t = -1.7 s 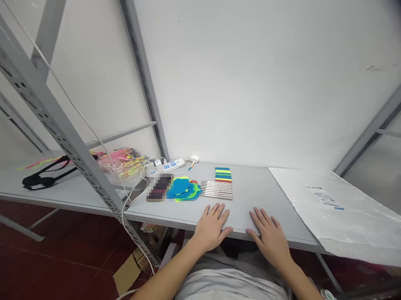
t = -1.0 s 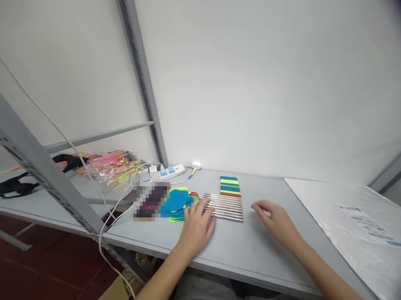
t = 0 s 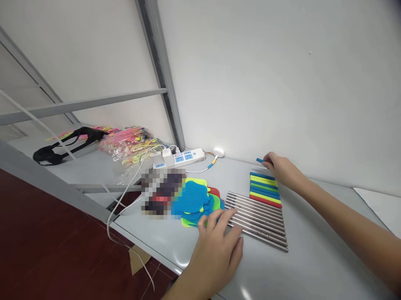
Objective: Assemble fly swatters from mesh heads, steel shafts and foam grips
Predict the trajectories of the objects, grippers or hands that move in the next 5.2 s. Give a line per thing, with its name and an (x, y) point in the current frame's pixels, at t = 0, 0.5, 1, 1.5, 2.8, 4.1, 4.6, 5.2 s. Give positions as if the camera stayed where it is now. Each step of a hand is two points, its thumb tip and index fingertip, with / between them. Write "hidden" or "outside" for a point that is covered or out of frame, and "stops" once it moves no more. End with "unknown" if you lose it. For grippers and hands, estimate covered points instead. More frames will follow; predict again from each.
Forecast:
blue foam grip: (268, 164) (316, 283) (355, 255) (330, 244) (307, 253) hidden hidden hidden
telescopic steel shaft: (256, 238) (256, 238) (256, 238) (258, 255) (259, 238) (294, 225) (294, 224) (288, 239)
left hand: (238, 239)/(243, 233) (230, 233)/(236, 226) (243, 248)/(240, 246) (254, 261)/(251, 246) (247, 250)/(249, 241) (343, 250)/(334, 244) (354, 257)/(345, 276) (328, 268)/(320, 276)
right hand: (263, 161)/(264, 163) (293, 264)/(296, 277) (326, 234)/(329, 249) (309, 231)/(314, 246) (294, 249)/(298, 257) (284, 261)/(270, 248) (278, 259)/(272, 256) (281, 267)/(266, 252)

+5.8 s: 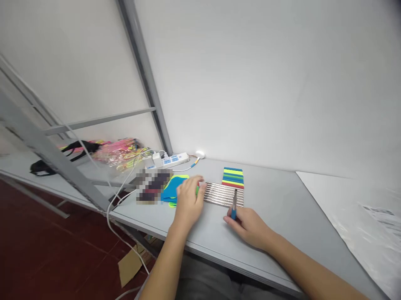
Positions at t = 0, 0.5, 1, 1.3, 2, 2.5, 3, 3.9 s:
blue foam grip: (234, 217) (235, 216) (236, 216) (240, 212) (246, 200) (239, 216) (232, 226) (232, 226)
telescopic steel shaft: (235, 202) (239, 202) (238, 203) (222, 204) (241, 179) (219, 200) (212, 218) (210, 215)
blue mesh swatter head: (174, 188) (183, 190) (185, 189) (197, 183) (223, 194) (181, 187) (175, 197) (167, 197)
left hand: (204, 186)/(206, 181) (186, 196)/(188, 189) (182, 194)/(187, 185) (194, 196)/(204, 185) (205, 207)/(191, 186) (180, 186)/(183, 178) (175, 196)/(177, 184) (171, 197)/(169, 185)
right hand: (227, 218)/(230, 223) (228, 216)/(233, 223) (229, 216)/(233, 223) (233, 210)/(236, 217) (239, 199)/(242, 210) (228, 213)/(237, 223) (222, 226)/(232, 232) (222, 226)/(232, 232)

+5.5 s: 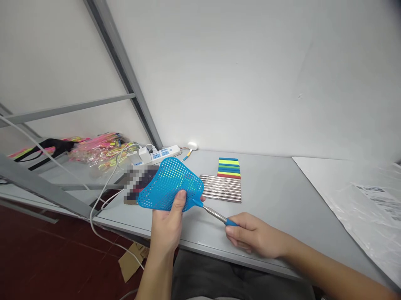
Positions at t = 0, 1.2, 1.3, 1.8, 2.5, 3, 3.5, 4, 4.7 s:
blue foam grip: (237, 227) (299, 257) (288, 226) (260, 223) (248, 246) (238, 266) (232, 290) outside outside
telescopic steel shaft: (216, 214) (305, 212) (309, 197) (282, 203) (269, 213) (270, 221) (270, 236) (281, 248) (275, 242)
blue mesh swatter head: (171, 186) (315, 177) (347, 162) (321, 171) (296, 185) (297, 187) (311, 194) (336, 193) (336, 172)
left hand: (184, 189)/(184, 183) (302, 240)/(298, 224) (296, 234)/(285, 210) (266, 228)/(266, 234) (277, 212)/(276, 208) (271, 230)/(270, 248) (269, 247)/(273, 268) (279, 262)/(266, 283) (270, 263)/(262, 286)
right hand: (226, 228)/(236, 245) (304, 224)/(284, 225) (301, 211)/(283, 208) (292, 188)/(279, 190) (276, 198)/(269, 209) (284, 201)/(277, 213) (281, 214)/(269, 223) (303, 214)/(293, 229) (288, 232)/(273, 250)

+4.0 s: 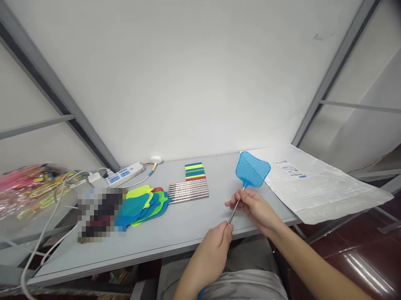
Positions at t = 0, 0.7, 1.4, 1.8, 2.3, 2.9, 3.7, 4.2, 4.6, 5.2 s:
blue foam grip: (206, 283) (200, 298) hidden hidden hidden (130, 223) (96, 245) (125, 240) (121, 248) (148, 243)
telescopic steel shaft: (233, 214) (228, 211) (245, 186) (250, 192) (271, 193) (257, 207) (252, 212) (271, 211) (270, 212) (263, 214)
blue mesh swatter head: (253, 169) (247, 157) (290, 106) (298, 131) (400, 123) (371, 204) (375, 199) (369, 198) (364, 197) (357, 196)
left hand: (233, 224)/(230, 243) (227, 225)/(226, 245) (226, 232)/(226, 251) (226, 232)/(222, 249) (207, 239)/(195, 255) (105, 240)/(82, 251) (136, 226)/(147, 226) (96, 234)/(107, 239) (81, 250)/(103, 253) (117, 241)/(133, 244)
right hand: (240, 187)/(239, 199) (231, 199)/(227, 217) (263, 140)/(265, 152) (263, 166)/(258, 179) (326, 151)/(324, 159) (301, 199)/(304, 203) (273, 202)/(265, 206) (299, 195)/(292, 198) (292, 196)/(284, 200) (263, 206)/(254, 210)

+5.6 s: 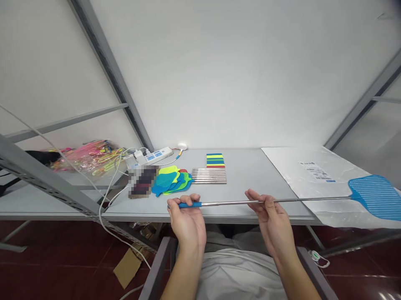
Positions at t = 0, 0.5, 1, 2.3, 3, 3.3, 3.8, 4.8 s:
blue foam grip: (187, 205) (165, 200) (168, 201) (175, 208) (193, 213) (200, 199) (213, 204) (253, 222)
telescopic steel shaft: (274, 201) (241, 198) (233, 201) (212, 206) (221, 209) (228, 197) (240, 198) (247, 192)
blue mesh swatter head: (377, 197) (336, 197) (317, 199) (263, 203) (260, 205) (261, 198) (273, 193) (239, 159)
left hand: (169, 199)/(178, 203) (146, 196)/(153, 199) (149, 199)/(158, 200) (168, 199)/(167, 212) (181, 202)/(184, 223) (194, 190)/(200, 201) (211, 201)/(205, 213) (241, 211)/(240, 227)
right hand: (269, 197)/(259, 200) (297, 190)/(283, 189) (288, 194)/(275, 194) (267, 204)/(271, 193) (258, 204)/(257, 194) (256, 198)/(253, 194) (267, 193)/(267, 187) (250, 202)/(242, 199)

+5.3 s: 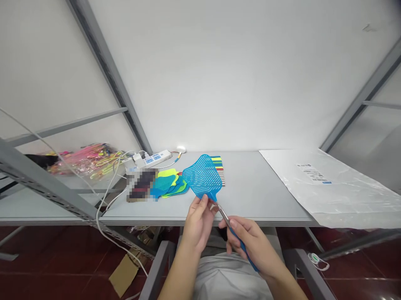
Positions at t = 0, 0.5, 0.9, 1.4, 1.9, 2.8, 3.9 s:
blue foam grip: (244, 247) (243, 247) (242, 246) (261, 196) (266, 176) (256, 176) (242, 172)
telescopic steel shaft: (223, 213) (222, 209) (223, 211) (252, 177) (260, 166) (253, 168) hidden
blue mesh swatter head: (202, 177) (204, 179) (205, 180) (242, 158) (254, 153) (249, 157) (246, 155)
left hand: (207, 195)/(210, 196) (213, 201)/(215, 192) (209, 190)/(215, 190) (245, 161)/(246, 162) (259, 169)/(263, 176) (193, 189)/(196, 184) (196, 192)/(197, 193)
right hand: (230, 220)/(219, 227) (226, 219)/(220, 220) (227, 216)/(219, 222) (257, 194)/(256, 192) (263, 175)/(264, 175) (255, 177)/(260, 171) (213, 157)/(213, 159)

